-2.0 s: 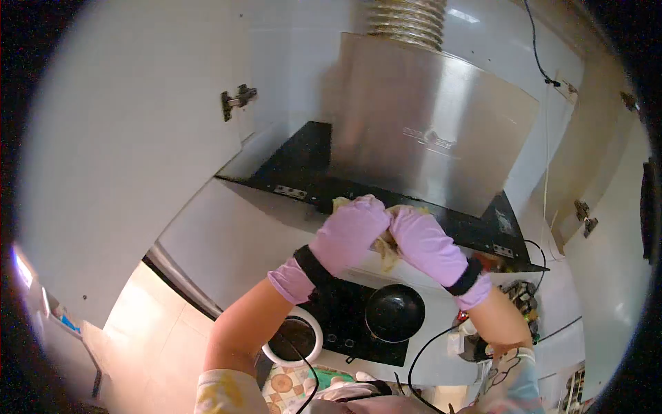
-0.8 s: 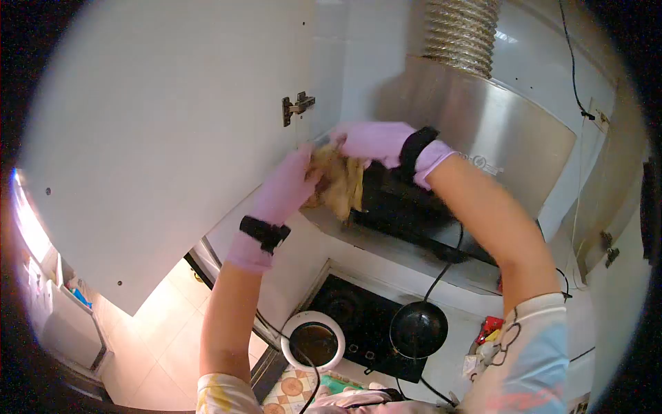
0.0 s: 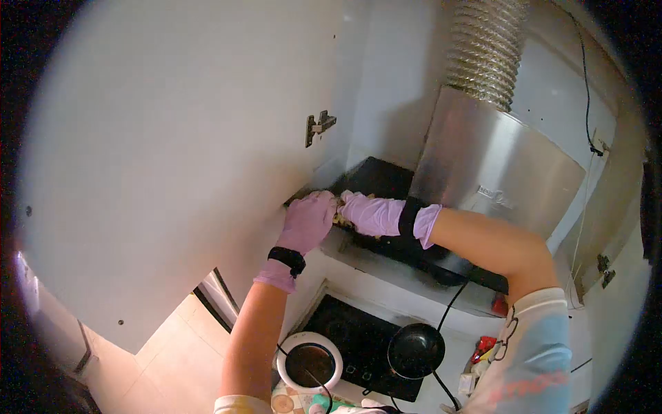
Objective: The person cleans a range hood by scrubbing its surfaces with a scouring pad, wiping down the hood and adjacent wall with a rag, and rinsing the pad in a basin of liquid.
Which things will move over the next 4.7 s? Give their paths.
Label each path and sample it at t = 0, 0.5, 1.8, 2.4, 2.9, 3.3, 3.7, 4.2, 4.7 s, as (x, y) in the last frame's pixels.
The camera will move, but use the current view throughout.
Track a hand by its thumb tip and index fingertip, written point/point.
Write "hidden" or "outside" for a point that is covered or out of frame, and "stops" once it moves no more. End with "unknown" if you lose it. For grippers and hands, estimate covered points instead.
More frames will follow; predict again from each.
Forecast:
yellowish-brown cleaning rag: (339, 212) (337, 193) (355, 159) hidden hidden hidden (389, 199) (383, 211) (382, 221)
right hand: (357, 220)/(344, 210) (348, 188)/(347, 185) (363, 154)/(365, 152) (374, 156)/(377, 154) (379, 158)/(382, 156) (378, 163)/(381, 160) (389, 186)/(393, 178) (380, 204)/(378, 191) (378, 211)/(381, 210)

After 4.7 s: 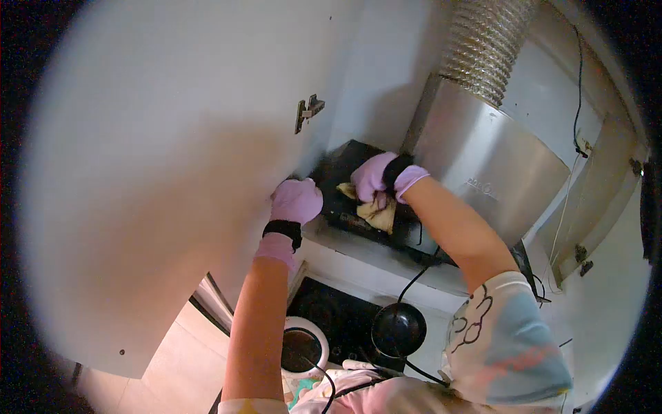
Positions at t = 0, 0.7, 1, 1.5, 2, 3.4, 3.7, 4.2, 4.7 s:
yellowish-brown cleaning rag: (374, 210) (374, 207) (378, 216) (379, 224) (384, 234) (377, 207) (372, 206) (375, 207) hidden
left hand: (314, 187)/(308, 190) (313, 187)/(305, 195) (317, 183)/(306, 192) (315, 183)/(307, 183) (318, 177)/(305, 171) (372, 198)/(364, 178) (363, 222)/(368, 200) (372, 210)/(381, 202) (380, 191)/(384, 179)
right hand: (371, 200)/(373, 199) (347, 177)/(345, 174) (361, 199)/(353, 185) (372, 219)/(354, 205) (369, 226)/(359, 228) (421, 183)/(405, 163) (509, 181)/(476, 171) (480, 165)/(462, 168) (464, 167)/(444, 173)

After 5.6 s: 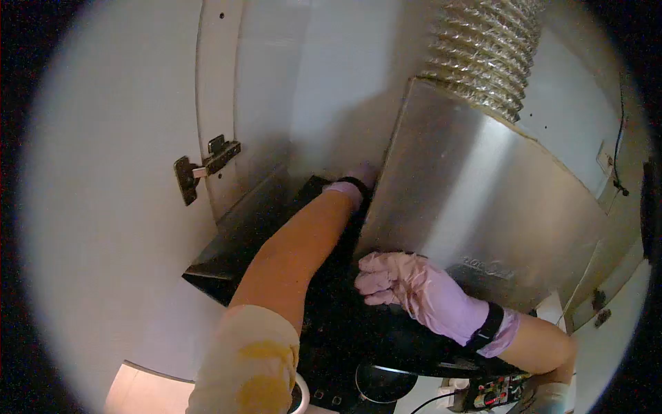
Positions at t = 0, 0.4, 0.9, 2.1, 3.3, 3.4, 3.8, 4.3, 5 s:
yellowish-brown cleaning rag: hidden hidden (319, 286) (326, 175) hidden hidden hidden hidden hidden
left hand: (367, 191)/(369, 177) (318, 224)/(318, 213) (323, 292)/(324, 282) (350, 183)/(346, 180) (311, 164)/(306, 164) (315, 161)/(311, 160) (350, 174)/(347, 172) (349, 168)/(347, 167) (358, 175)/(355, 172)
right hand: (394, 254)/(364, 263) (399, 252)/(366, 259) (392, 254)/(367, 260) (393, 258)/(368, 260) (392, 280)/(364, 262) (396, 277)/(364, 263) stops

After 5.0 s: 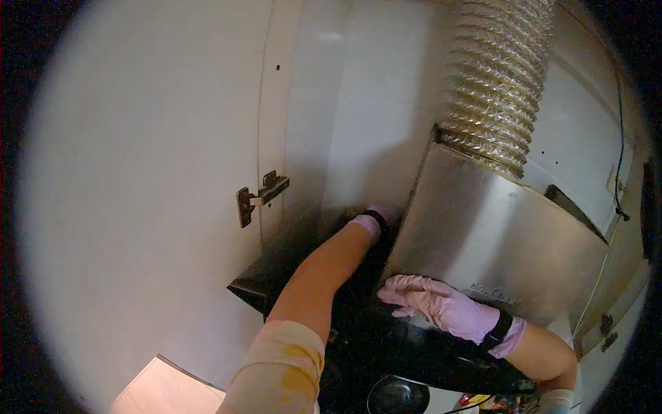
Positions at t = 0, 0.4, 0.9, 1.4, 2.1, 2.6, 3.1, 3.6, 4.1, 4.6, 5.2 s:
yellowish-brown cleaning rag: hidden (337, 207) (334, 204) (331, 201) (324, 227) (289, 358) (279, 412) (294, 410) (287, 391) (311, 379) (330, 261)
left hand: (388, 209)/(386, 206) (371, 197)/(365, 194) (397, 216)/(398, 211) (360, 200)/(358, 196) (327, 183)/(324, 168) (280, 318)/(269, 301) (264, 405)/(279, 399) (263, 398)/(265, 384) (269, 391)/(269, 375) (263, 326)/(268, 309) (276, 309)/(273, 304)
right hand: (411, 293)/(391, 286) (412, 292)/(391, 279) (406, 290)/(385, 278) (412, 295)/(391, 278) (431, 336)/(412, 314) outside/(401, 372) (307, 406)/(300, 382) (316, 396)/(312, 381) (297, 401)/(289, 381) (342, 391)/(335, 346) (356, 274)/(347, 263)

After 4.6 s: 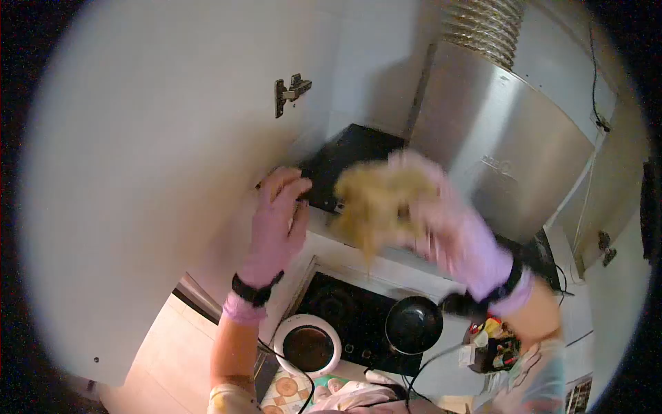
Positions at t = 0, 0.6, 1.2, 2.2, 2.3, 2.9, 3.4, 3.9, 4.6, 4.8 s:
yellowish-brown cleaning rag: (379, 201) (342, 170) hidden (369, 171) (370, 168) (325, 152) (361, 201) (346, 188) (463, 235) (458, 260)
left hand: (301, 203)/(307, 181) (308, 192)/(303, 193) (304, 196)/(302, 194) (304, 192)/(302, 194) (303, 193)/(300, 195) (304, 192)/(302, 194) (304, 189)/(304, 188) (306, 188)/(305, 189) (328, 203)/(329, 186) (396, 272)/(405, 233)
right hand: (414, 198)/(396, 161) (368, 181)/(359, 172) (359, 153)/(355, 146) (347, 167)/(350, 159) (346, 160)/(349, 153) (348, 164)/(344, 163) (388, 209)/(382, 209) (363, 201)/(358, 198) (493, 238)/(477, 231) (491, 270)/(480, 251)

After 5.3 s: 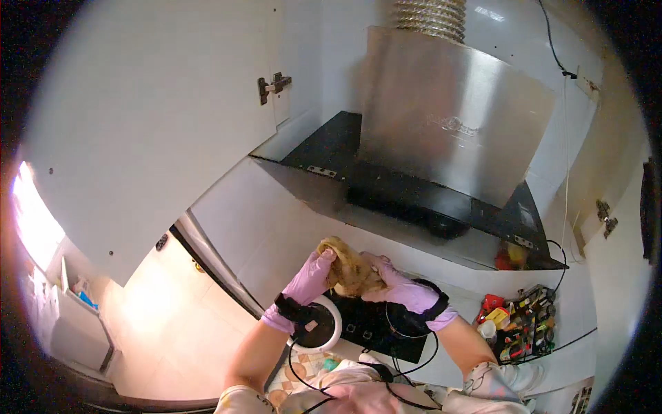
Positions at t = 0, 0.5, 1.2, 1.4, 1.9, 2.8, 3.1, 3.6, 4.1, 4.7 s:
yellowish-brown cleaning rag: (350, 269) (345, 268) (324, 284) (337, 273) (329, 294) (309, 273) (334, 283) (319, 271) (308, 266) (271, 288)
left hand: (329, 246)/(345, 245) (326, 270)/(329, 260) (313, 267)/(330, 262) (313, 262)/(331, 258) (314, 260)/(330, 267) (315, 276)/(311, 259) (340, 291)/(336, 270) (321, 281)/(320, 263) (292, 279)/(297, 264) (241, 268)/(266, 254)
right hand: (366, 284)/(364, 256) (367, 274)/(361, 259) (324, 289)/(320, 269) (341, 272)/(342, 255) (328, 309)/(323, 288) (365, 244)/(334, 252) (362, 243)/(337, 245) (360, 244)/(336, 247) (312, 276)/(311, 253) (264, 285)/(251, 266)

